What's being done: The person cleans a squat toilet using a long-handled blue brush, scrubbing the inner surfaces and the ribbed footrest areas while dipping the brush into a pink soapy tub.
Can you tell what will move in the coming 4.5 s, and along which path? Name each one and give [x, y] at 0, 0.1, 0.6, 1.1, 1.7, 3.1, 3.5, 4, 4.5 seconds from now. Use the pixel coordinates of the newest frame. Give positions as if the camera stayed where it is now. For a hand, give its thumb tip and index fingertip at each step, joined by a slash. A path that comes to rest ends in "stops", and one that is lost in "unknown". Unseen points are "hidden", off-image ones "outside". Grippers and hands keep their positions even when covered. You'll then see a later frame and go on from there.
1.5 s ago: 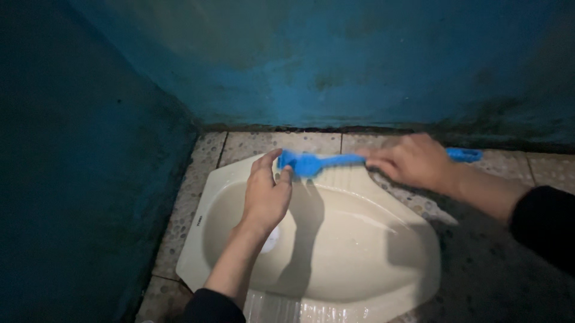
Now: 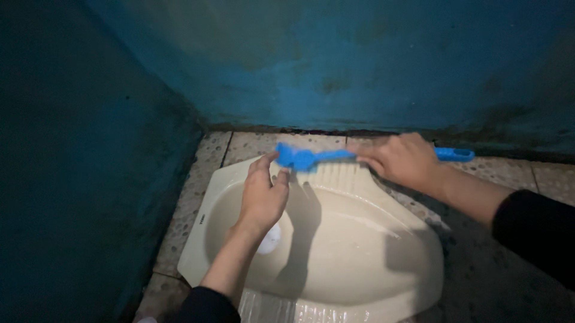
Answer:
long-handled blue scrub brush: [367, 153] [361, 152] [363, 149] [362, 152] [365, 149] [332, 171] [313, 187] [289, 180] [318, 169]
left hand: [284, 171]/[273, 152] [283, 170]/[273, 152] [282, 172]/[272, 152] [281, 177]/[270, 158] [278, 180]/[270, 162] [252, 189]/[242, 170] [246, 185]/[234, 165] [245, 219]/[237, 196] [245, 209]/[237, 191]
right hand: [360, 168]/[344, 152] [356, 155]/[343, 141] [359, 160]/[345, 144] [356, 168]/[336, 152] [348, 162]/[343, 152] [324, 183]/[313, 168] [303, 203]/[309, 202] [278, 192]/[284, 195] [313, 173]/[319, 175]

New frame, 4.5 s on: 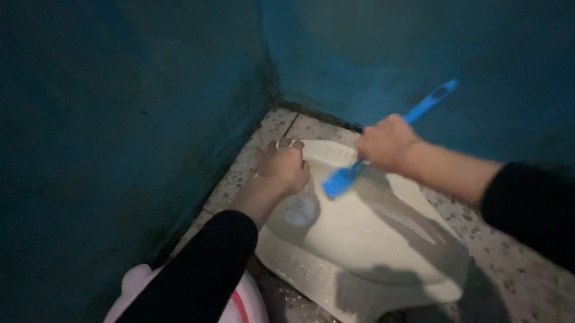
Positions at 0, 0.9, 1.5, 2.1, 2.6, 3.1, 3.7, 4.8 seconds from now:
long-handled blue scrub brush: [378, 151] [430, 169] [450, 173] [447, 169] [407, 186] [416, 236] [300, 232] [285, 235]
left hand: [304, 166]/[298, 150] [367, 171]/[366, 152] [356, 171]/[355, 154] [327, 164]/[323, 147] [312, 166]/[311, 147] [304, 175]/[305, 155] [271, 172]/[272, 153] [260, 160]/[268, 143]
right hand: [373, 153]/[376, 157] [420, 174]/[412, 178] [435, 175]/[441, 175] [437, 174]/[445, 176] [397, 188]/[401, 188] [414, 231]/[395, 223] [293, 221]/[296, 229] [287, 238]/[290, 229]

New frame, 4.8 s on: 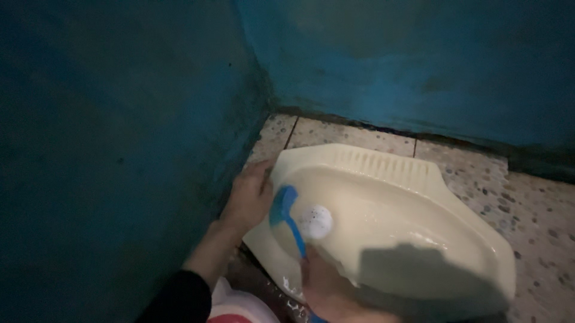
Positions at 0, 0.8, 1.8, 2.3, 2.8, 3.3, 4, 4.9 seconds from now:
long-handled blue scrub brush: [303, 254] [358, 185] [419, 171] [420, 177] [456, 175] [484, 180] [478, 179] [488, 183]
left hand: [267, 178]/[272, 159] [253, 179]/[258, 166] [273, 177]/[275, 155] [287, 182]/[286, 160] [300, 184]/[303, 162] [321, 179]/[321, 150] [327, 185]/[328, 155] [334, 187]/[335, 159]
right hand: [305, 257]/[306, 246] [359, 193]/[330, 166] [424, 178]/[393, 153] [427, 189]/[397, 157] [454, 190]/[432, 158] [497, 193]/[468, 168] [480, 192]/[456, 170] [495, 192]/[465, 175]

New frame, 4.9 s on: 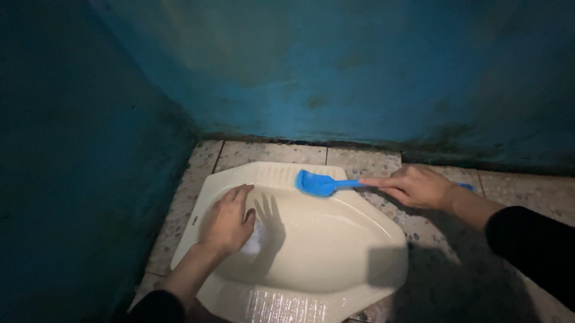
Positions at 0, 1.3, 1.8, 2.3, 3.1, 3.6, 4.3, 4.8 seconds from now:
long-handled blue scrub brush: [377, 184] [380, 170] [378, 166] [370, 175] [369, 183] [370, 178] [374, 180] [382, 183]
left hand: [251, 212]/[249, 185] [261, 202]/[260, 175] [258, 204]/[257, 178] [257, 202]/[254, 176] [260, 196]/[254, 170] stops
right hand: [384, 191]/[359, 180] [383, 177]/[363, 162] [380, 172]/[361, 159] [371, 183]/[347, 169] [374, 190]/[352, 178] [376, 187]/[355, 173] [377, 189]/[356, 175] [390, 192]/[364, 177]

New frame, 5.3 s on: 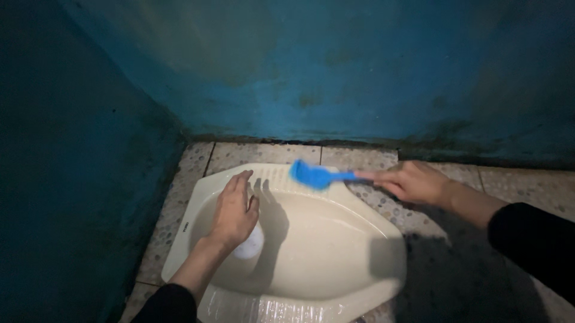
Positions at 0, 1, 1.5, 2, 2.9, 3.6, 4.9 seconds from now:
long-handled blue scrub brush: [374, 177] [357, 168] [358, 172] [347, 180] [351, 176] [355, 170] [364, 167]
left hand: [254, 199]/[249, 170] [253, 199]/[249, 170] [251, 200]/[245, 172] [250, 205]/[244, 177] [250, 205]/[245, 177] [252, 206]/[248, 178] [255, 209]/[252, 183]
right hand: [379, 187]/[357, 174] [355, 174]/[340, 159] [359, 179]/[341, 163] [349, 185]/[335, 176] [352, 180]/[339, 172] [353, 174]/[343, 164] [360, 172]/[353, 159]

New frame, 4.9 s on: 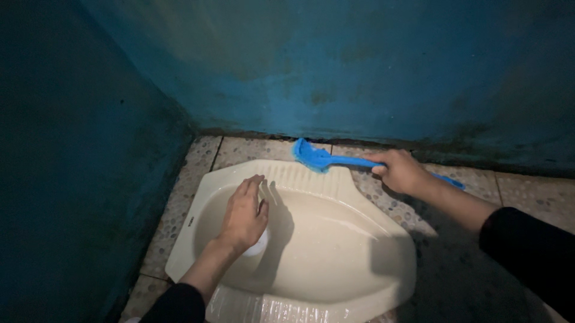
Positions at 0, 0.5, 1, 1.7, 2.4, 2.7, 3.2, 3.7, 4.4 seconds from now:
long-handled blue scrub brush: [374, 164] [371, 182] [377, 165] [356, 169] [360, 175] [356, 181] [363, 161] [362, 179] [357, 169]
left hand: [263, 203]/[260, 177] [264, 203]/[260, 176] [264, 204]/[262, 177] [263, 205]/[255, 175] [257, 207]/[242, 174] [258, 205]/[243, 173] [256, 208]/[240, 174] stops
right hand: [370, 169]/[363, 156] [373, 188]/[358, 179] [376, 170]/[365, 157] [352, 173]/[341, 163] [356, 181]/[344, 173] [356, 186]/[339, 179] [361, 167]/[354, 157] [359, 186]/[346, 177] [355, 175]/[343, 166]

